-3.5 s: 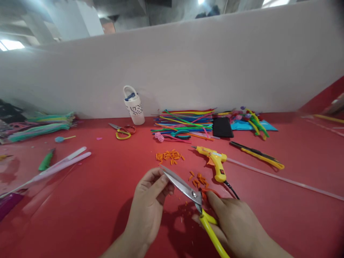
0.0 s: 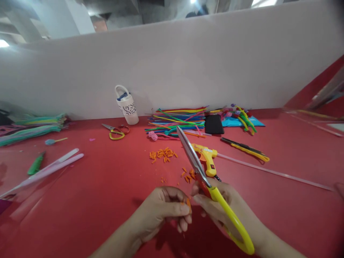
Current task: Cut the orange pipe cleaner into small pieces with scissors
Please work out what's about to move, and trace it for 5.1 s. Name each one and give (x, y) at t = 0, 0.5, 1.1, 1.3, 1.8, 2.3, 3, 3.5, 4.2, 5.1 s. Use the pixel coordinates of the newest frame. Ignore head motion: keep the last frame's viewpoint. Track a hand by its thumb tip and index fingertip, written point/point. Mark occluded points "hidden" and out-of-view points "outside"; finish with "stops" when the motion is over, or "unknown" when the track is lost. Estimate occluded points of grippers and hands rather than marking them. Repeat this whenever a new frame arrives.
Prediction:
large scissors with yellow and red handles: (206, 183) (202, 189) (194, 188) (189, 189) (188, 191) (188, 192) (188, 192) (198, 187) (195, 191) (190, 189)
short orange pipe cleaner piece: (189, 204) (192, 207) (171, 178) (156, 165) (154, 165) (153, 165) (153, 164) (175, 183) (187, 201) (157, 165)
left hand: (190, 208)/(187, 211) (184, 199)/(184, 204) (173, 184)/(171, 186) (162, 175)/(162, 176) (157, 172)/(156, 174) (157, 171)/(157, 173) (158, 171)/(157, 172) (176, 185)/(175, 188) (189, 204)/(186, 203) (159, 172)/(160, 174)
right hand: (192, 195)/(194, 199) (196, 206)/(204, 207) (191, 202)/(206, 200) (190, 201)/(200, 200) (188, 204)/(197, 198) (188, 203)/(199, 201) (188, 205)/(200, 204) (191, 195)/(196, 200) (191, 204)/(198, 205) (191, 200)/(200, 199)

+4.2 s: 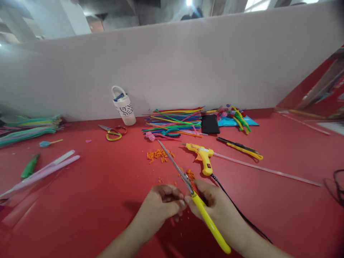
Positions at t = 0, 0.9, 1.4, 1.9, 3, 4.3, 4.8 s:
large scissors with yellow and red handles: (191, 190) (187, 188) (186, 192) (186, 191) (189, 189) (192, 170) (190, 174)
short orange pipe cleaner piece: (184, 200) (154, 165) (149, 164) (149, 165) (187, 200) hidden hidden
left hand: (185, 203)/(183, 202) (156, 172)/(156, 174) (155, 172)/(154, 176) (155, 172)/(154, 175) (186, 205)/(186, 208) (146, 164)/(150, 165) (150, 167)/(153, 169)
right hand: (187, 202)/(194, 204) (187, 199)/(196, 197) (188, 201)/(195, 199) (188, 200)/(198, 201) (187, 198)/(199, 201) (203, 182)/(202, 180) (201, 184)/(200, 183)

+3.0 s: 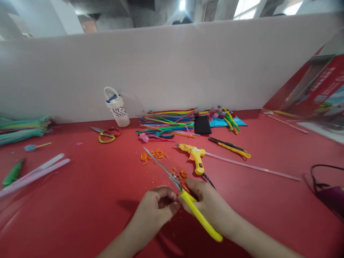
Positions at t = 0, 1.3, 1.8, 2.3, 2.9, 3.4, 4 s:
large scissors with yellow and red handles: (181, 188) (185, 170) (182, 174) (185, 180) (184, 183) (188, 186) (180, 190)
short orange pipe cleaner piece: hidden hidden (141, 160) (167, 185) (177, 198) (171, 190) (145, 171)
left hand: (178, 205)/(178, 208) (139, 166)/(143, 166) (143, 168)/(147, 171) (165, 182)/(163, 181) (176, 198)/(174, 197) (172, 196)/(168, 194) (148, 176)/(146, 178)
right hand: (179, 198)/(190, 200) (195, 181)/(194, 180) (193, 183)/(193, 183) (182, 189)/(188, 193) (180, 198)/(187, 199) (180, 197)/(193, 198) (181, 203)/(191, 202)

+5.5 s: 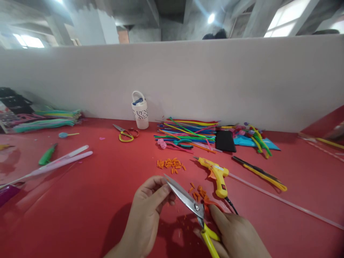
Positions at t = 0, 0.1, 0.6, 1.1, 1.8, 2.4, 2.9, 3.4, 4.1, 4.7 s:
large scissors with yellow and red handles: (200, 213) (200, 213) (205, 211) (218, 203) (199, 209) (199, 209) (200, 210) (201, 210) (214, 207) (212, 209)
short orange pipe cleaner piece: (167, 181) (166, 180) (177, 188) (205, 225) (172, 183) (167, 178) (167, 178) (166, 178) (201, 224) (200, 223)
left hand: (169, 186)/(170, 188) (169, 186)/(170, 188) (178, 192)/(177, 194) (206, 227)/(206, 232) (177, 190)/(176, 190) (171, 185)/(172, 187) (171, 185)/(171, 187) (170, 184)/(171, 187) (205, 236)/(203, 237) (205, 234)/(200, 230)
right hand: (203, 225)/(211, 226) (203, 226)/(211, 228) (202, 219)/(217, 230) (205, 216)/(206, 222) (197, 230)/(214, 226) (198, 222)/(211, 223) (199, 223)/(213, 226) (199, 223)/(216, 229) (202, 222)/(202, 224) (201, 222)/(208, 229)

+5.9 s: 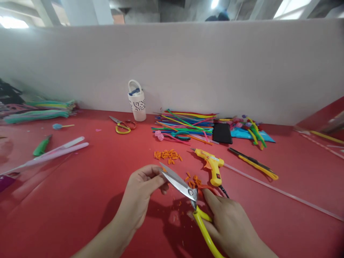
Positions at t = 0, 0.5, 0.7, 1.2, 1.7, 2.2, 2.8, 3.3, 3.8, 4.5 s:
large scissors with yellow and red handles: (193, 198) (194, 198) (194, 198) (201, 194) (210, 192) (211, 193) (194, 196) (192, 200) (190, 201) (198, 196)
short orange pipe cleaner piece: (164, 170) (162, 169) (161, 168) (174, 179) (198, 214) (190, 198) (165, 167) (163, 167) (161, 167) (157, 161)
left hand: (166, 178)/(168, 178) (168, 177)/(167, 179) (167, 177)/(167, 179) (176, 185)/(175, 186) (199, 219)/(199, 220) (190, 203)/(187, 202) (167, 174)/(165, 175) (165, 174)/(163, 175) (164, 173)/(162, 176) (159, 167)/(157, 167)
right hand: (191, 210)/(205, 211) (191, 212)/(205, 211) (190, 211)/(205, 212) (194, 202)/(206, 212) (196, 204)/(197, 209) (196, 203)/(204, 209) (189, 212)/(205, 213) (186, 215)/(201, 214) (184, 215)/(196, 213) (191, 210)/(201, 212)

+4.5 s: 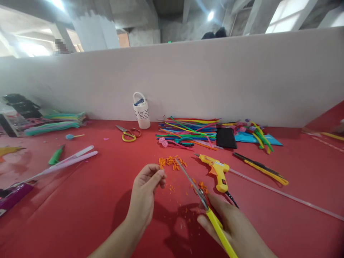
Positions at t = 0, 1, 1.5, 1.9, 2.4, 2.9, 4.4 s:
large scissors with yellow and red handles: (204, 202) (220, 203) (222, 179) (228, 173) (221, 178) (216, 185) (199, 207)
short orange pipe cleaner piece: (162, 167) (203, 214) (213, 191) hidden hidden hidden hidden
short orange pipe cleaner piece: hidden hidden hidden hidden (174, 164) (172, 172) (168, 176)
left hand: (164, 173)/(162, 174) (197, 221)/(197, 223) (177, 192)/(177, 192) (170, 183)/(169, 182) (173, 168)/(177, 169) (175, 174)/(176, 174) (169, 179)/(169, 182)
right hand: (198, 216)/(208, 219) (206, 212)/(211, 216) (215, 189)/(220, 193) (219, 182)/(221, 187) (216, 187)/(218, 191) (212, 194)/(221, 200) (198, 219)/(209, 220)

